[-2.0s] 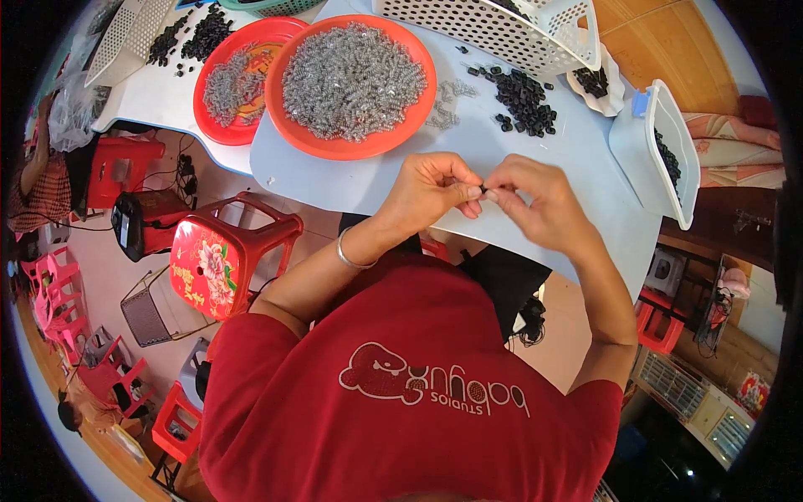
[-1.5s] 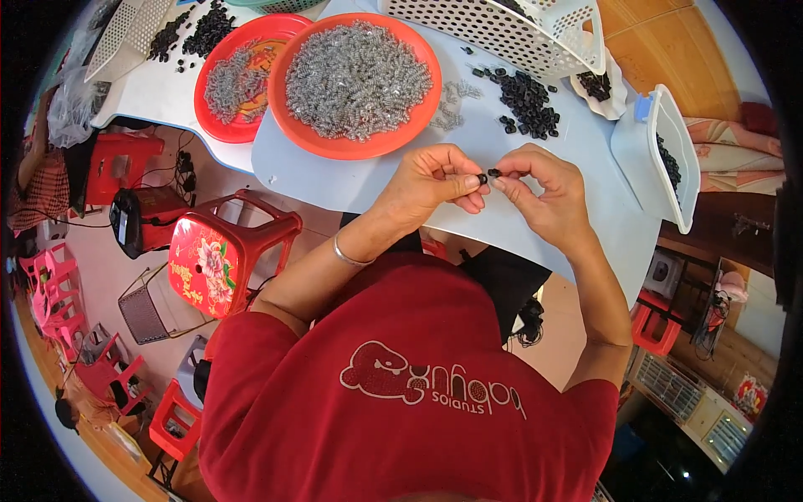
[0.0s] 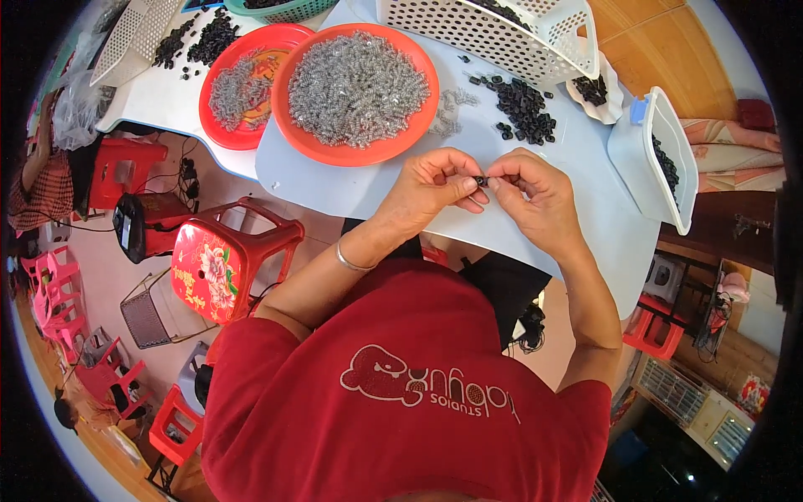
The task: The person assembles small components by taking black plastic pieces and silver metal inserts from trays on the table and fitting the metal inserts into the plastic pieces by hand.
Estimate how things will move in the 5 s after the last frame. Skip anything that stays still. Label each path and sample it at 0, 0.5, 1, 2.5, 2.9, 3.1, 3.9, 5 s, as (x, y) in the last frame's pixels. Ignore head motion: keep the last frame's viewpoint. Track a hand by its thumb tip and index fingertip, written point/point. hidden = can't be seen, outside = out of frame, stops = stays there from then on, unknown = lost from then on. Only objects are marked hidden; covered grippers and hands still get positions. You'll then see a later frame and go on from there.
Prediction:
small black plastic housing: (479, 181) (480, 184) (480, 193) (486, 204) (485, 220) (482, 213) (484, 194) (489, 213)
left hand: (474, 181)/(480, 176) (474, 186)/(478, 180) (477, 190)/(477, 192) (479, 202)/(480, 203) (479, 215)/(479, 219) (478, 210)/(479, 212) (480, 197)/(482, 193) (485, 212)/(485, 214)
right hand: (495, 183)/(493, 177) (493, 185)/(490, 180) (495, 194)/(492, 187) (496, 208)/(500, 206) (490, 227)/(495, 228) (483, 218)/(488, 223) (492, 196)/(494, 193) (492, 220)/(499, 213)

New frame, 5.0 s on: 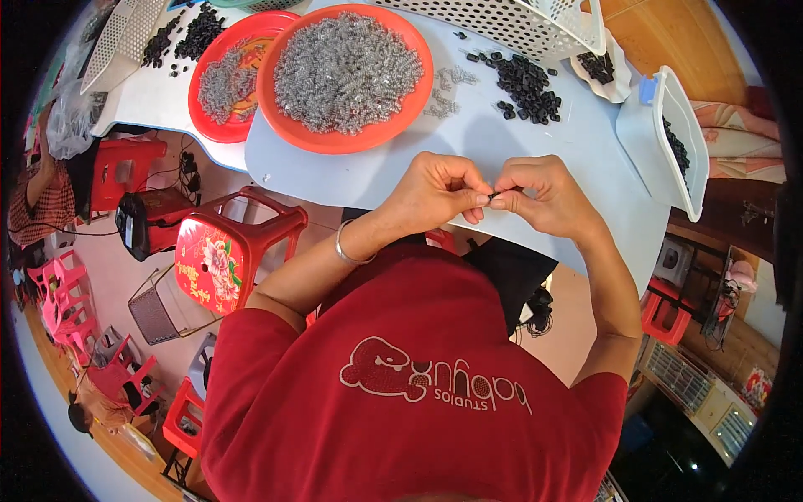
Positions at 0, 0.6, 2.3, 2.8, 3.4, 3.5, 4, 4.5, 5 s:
small black plastic housing: (491, 197) (488, 189) (482, 167) (485, 170) (487, 179) (488, 180) (489, 181) (500, 113) hidden
left hand: (486, 196)/(487, 198) (483, 190)/(488, 187) (474, 168)/(479, 161) (478, 171)/(482, 165) (483, 179)/(483, 177) (483, 179)/(482, 177) (483, 184)/(483, 180) (487, 114)/(506, 93) outside
right hand: (494, 205)/(502, 197) (494, 194)/(499, 179) (502, 170)/(499, 160) (497, 172)/(495, 166) (497, 183)/(495, 175) (497, 185)/(497, 172) (489, 186)/(491, 178) (527, 173)/(518, 179) (517, 185)/(511, 190)

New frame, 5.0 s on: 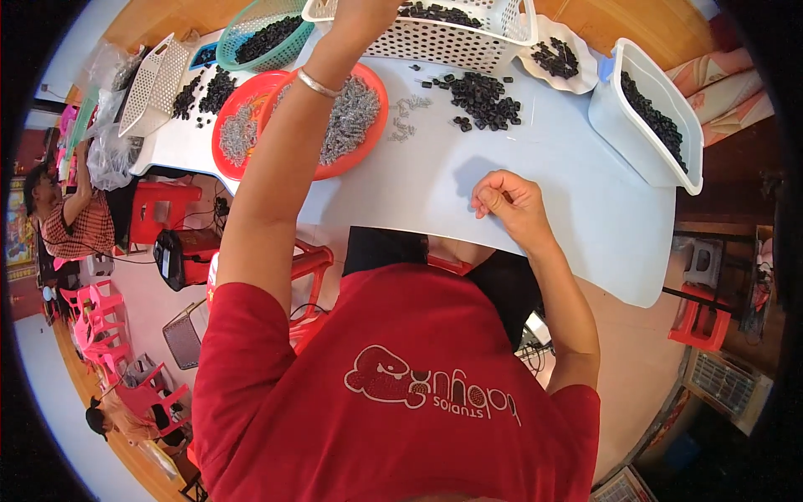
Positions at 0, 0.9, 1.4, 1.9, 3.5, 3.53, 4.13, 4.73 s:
left hand: outside (467, 144)/(463, 137) (441, 183)/(439, 169) (437, 183)/(438, 166) (447, 201)/(451, 178) (447, 201)/(450, 179) (432, 184)/(436, 170) (427, 179)/(432, 169)
right hand: (481, 191)/(479, 197) (478, 197)/(477, 201) (472, 157)/(468, 150) (460, 128)/(460, 122) (454, 195)/(465, 187) (454, 194)/(465, 186) (469, 130)/(470, 121) (463, 160)/(455, 150)

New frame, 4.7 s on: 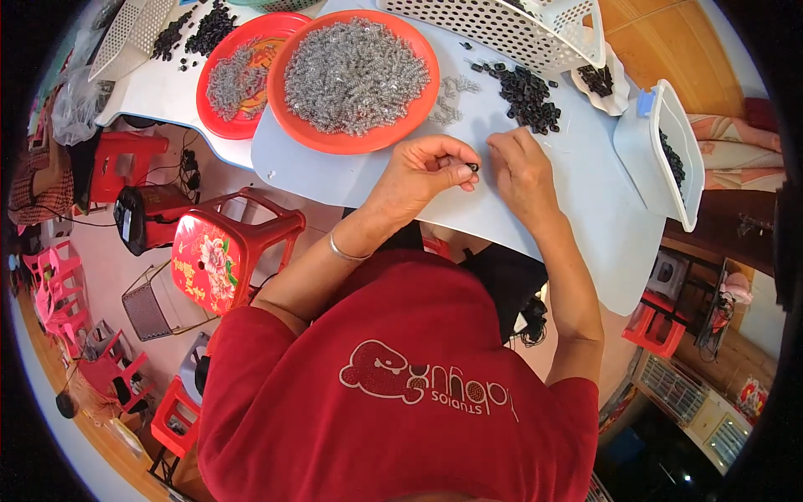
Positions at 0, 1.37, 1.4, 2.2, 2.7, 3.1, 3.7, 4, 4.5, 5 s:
small black plastic housing: (473, 167) (475, 170) (475, 170) (479, 178) (481, 175) (478, 179) (475, 185) (474, 177) (478, 172) hidden
left hand: (469, 172)/(475, 162) (471, 174)/(474, 163) (471, 174)/(474, 164) (476, 179)/(476, 174) (474, 178)/(477, 170) (473, 180)/(474, 172) (473, 185)/(471, 176) (470, 176)/(471, 168) (471, 171)/(472, 163) outside
right hand: (499, 155)/(495, 144) (487, 172)/(485, 166) (487, 172)/(485, 167) (486, 179)/(487, 175) (491, 181)/(492, 176) (492, 184)/(490, 180) (490, 192)/(487, 186) (486, 178)/(482, 175) (499, 172)/(493, 163) (504, 173)/(500, 169)

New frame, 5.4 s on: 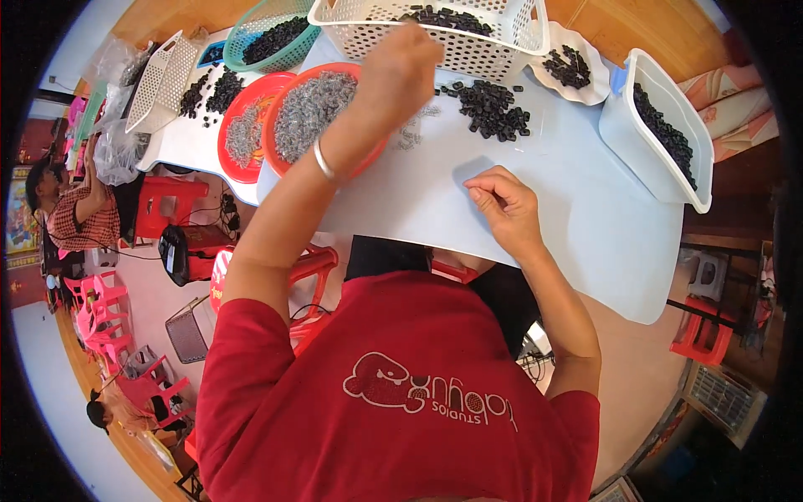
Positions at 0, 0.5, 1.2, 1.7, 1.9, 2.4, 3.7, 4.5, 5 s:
small black plastic housing: hidden hidden (428, 183) (427, 179) (421, 178) (431, 187) (446, 207) (443, 204) (441, 202)
left hand: (429, 56)/(439, 52) (434, 100)/(435, 93) (421, 181)/(434, 175) (419, 182)/(432, 171) (415, 181)/(427, 170) (425, 189)/(436, 177) (440, 209)/(446, 200) (439, 205)/(445, 196) (436, 203)/(444, 195)
right hand: (472, 192)/(469, 188) (473, 193)/(469, 188) (454, 113)/(450, 104) (437, 84)/(441, 84) (436, 92)/(440, 92) (449, 197)/(452, 198) (458, 207)/(463, 209) (454, 210)/(458, 208) (455, 202)/(459, 202)

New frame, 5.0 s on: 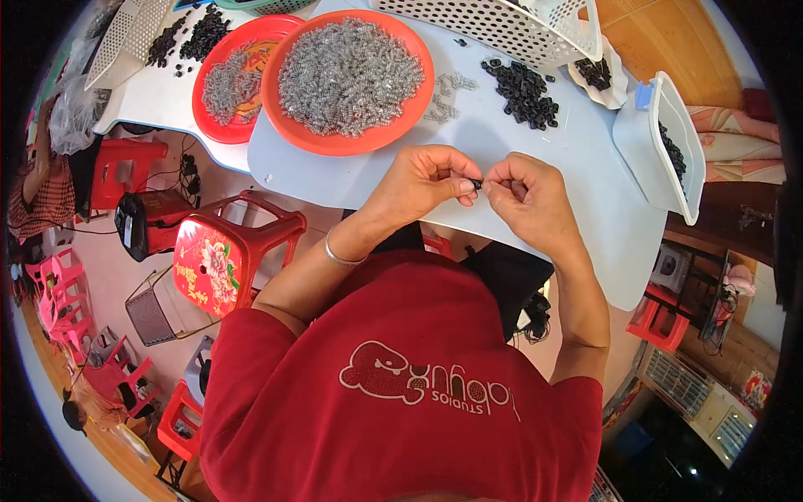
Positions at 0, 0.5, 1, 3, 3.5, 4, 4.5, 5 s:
left hand: (470, 185)/(478, 177) (470, 194)/(474, 185) (468, 184)/(473, 177) (467, 178)/(477, 169) (467, 177)/(475, 168) (470, 179)/(473, 170) (470, 181)/(472, 177) (471, 195)/(471, 194)
right hand: (493, 188)/(496, 187) (475, 191)/(484, 190) (563, 134)/(565, 130) (517, 151)/(507, 141) (500, 159)/(498, 150) (488, 176)/(485, 172) (484, 181)/(484, 178) (483, 197)/(487, 194)

